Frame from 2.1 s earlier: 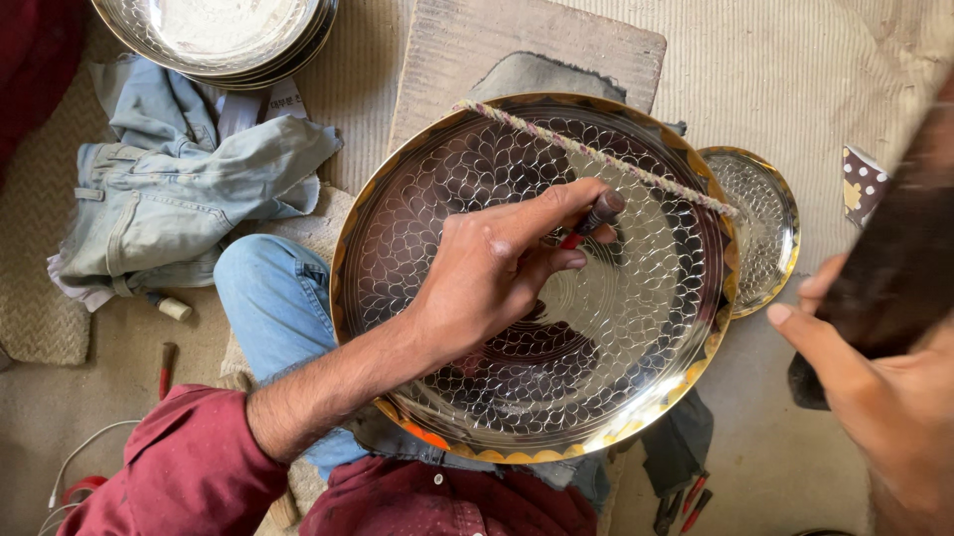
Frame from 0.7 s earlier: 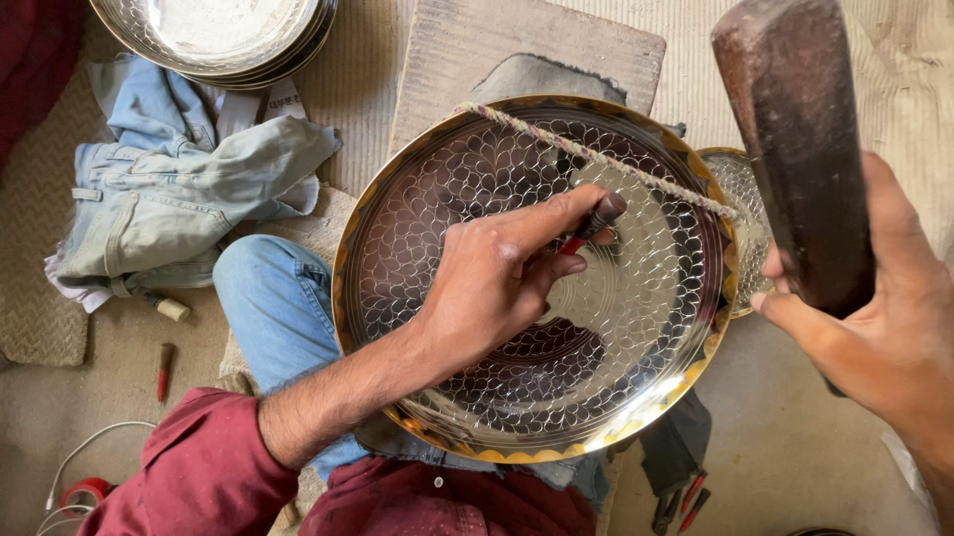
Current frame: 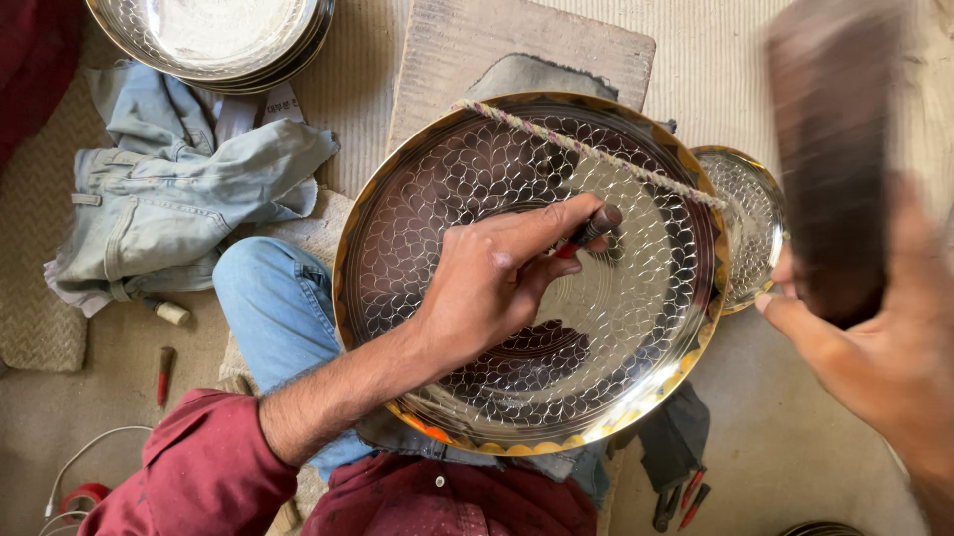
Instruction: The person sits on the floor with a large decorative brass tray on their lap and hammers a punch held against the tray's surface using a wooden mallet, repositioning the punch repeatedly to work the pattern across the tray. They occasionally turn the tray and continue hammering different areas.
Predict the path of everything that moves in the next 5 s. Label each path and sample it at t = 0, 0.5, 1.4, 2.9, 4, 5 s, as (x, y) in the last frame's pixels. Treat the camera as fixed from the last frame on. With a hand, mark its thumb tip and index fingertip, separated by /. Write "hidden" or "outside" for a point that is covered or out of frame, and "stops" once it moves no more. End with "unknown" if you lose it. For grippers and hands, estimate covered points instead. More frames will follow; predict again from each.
dark wooden mallet: (835, 164) (742, 222) (712, 219) (733, 414) (806, 462) (718, 368)
metal punch with red band: (587, 232) (553, 230) (575, 245) (633, 275) (638, 288) (633, 299)
left hand: (567, 262)/(598, 197) (559, 263)/(565, 200) (555, 271)/(584, 211) (600, 293)/(672, 255) (594, 307)/(679, 271) (587, 309)/(674, 288)
right hand: (753, 292)/(818, 178) (766, 302)/(804, 206) (755, 306)/(797, 190) (619, 418)/(683, 389) (718, 441)/(875, 458) (678, 422)/(754, 382)

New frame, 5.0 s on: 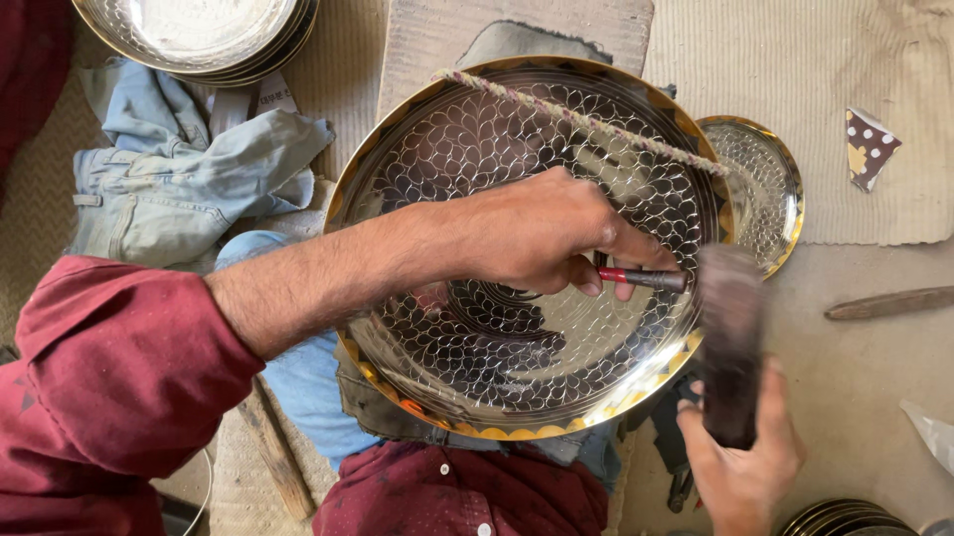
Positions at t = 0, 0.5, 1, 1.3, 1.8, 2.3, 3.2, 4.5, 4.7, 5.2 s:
dark wooden mallet: (730, 345) (735, 343) (774, 346) (849, 424) (838, 359) (856, 362) (789, 232) (645, 150) (633, 138) (644, 156)
metal punch with red band: (638, 277) (635, 276) (621, 262) (622, 272) (620, 279) (618, 279) (490, 192) (503, 220) (500, 217) (505, 225)
left hand: (591, 289)/(681, 264) (593, 290)/(674, 267) (591, 282)/(664, 242) (580, 281)/(670, 252) (572, 286)/(666, 258) (564, 286)/(656, 258) (522, 219)/(486, 171) (522, 223)/(486, 186) (523, 222)/(483, 183) (527, 233)/(491, 196)
right hand: (690, 402)/(768, 358) (683, 406)/(767, 357) (695, 397)/(807, 355) (740, 413)/(904, 416) (722, 393)/(810, 366) (738, 388)/(878, 345) (787, 299)/(863, 230) (830, 153)/(687, 77) (805, 148)/(671, 56) (828, 156)/(675, 89)

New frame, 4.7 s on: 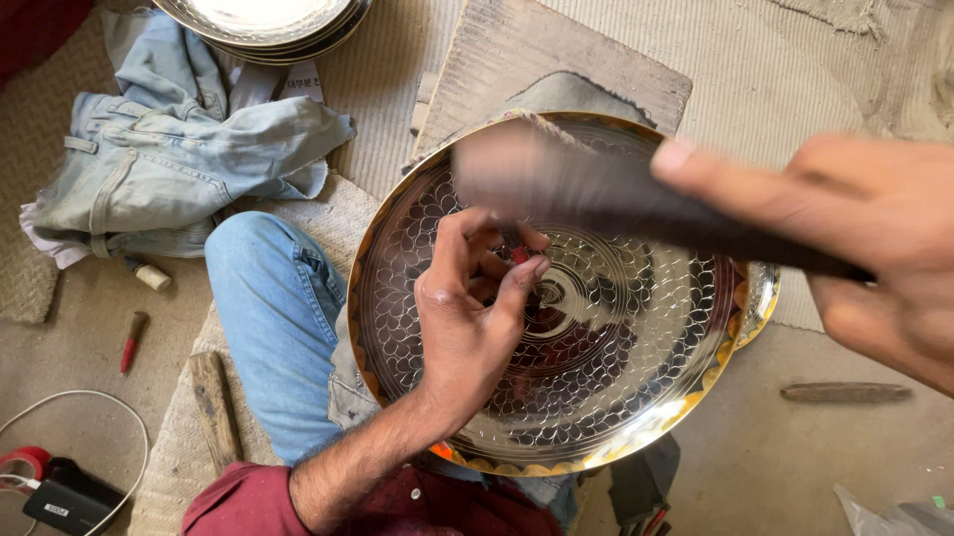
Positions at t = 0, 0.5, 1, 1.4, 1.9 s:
dark wooden mallet: (656, 201) (661, 219) (662, 217) (732, 127) (790, 123)
left hand: (537, 257)/(509, 214) (539, 269)/(513, 227) (542, 269)/(516, 230) (542, 274)/(521, 232) (543, 277)/(527, 238)
right hand: (807, 242)/(709, 137) (823, 252)/(705, 166) (843, 260)/(695, 170) (868, 221)/(834, 120) (866, 236)/(848, 127)

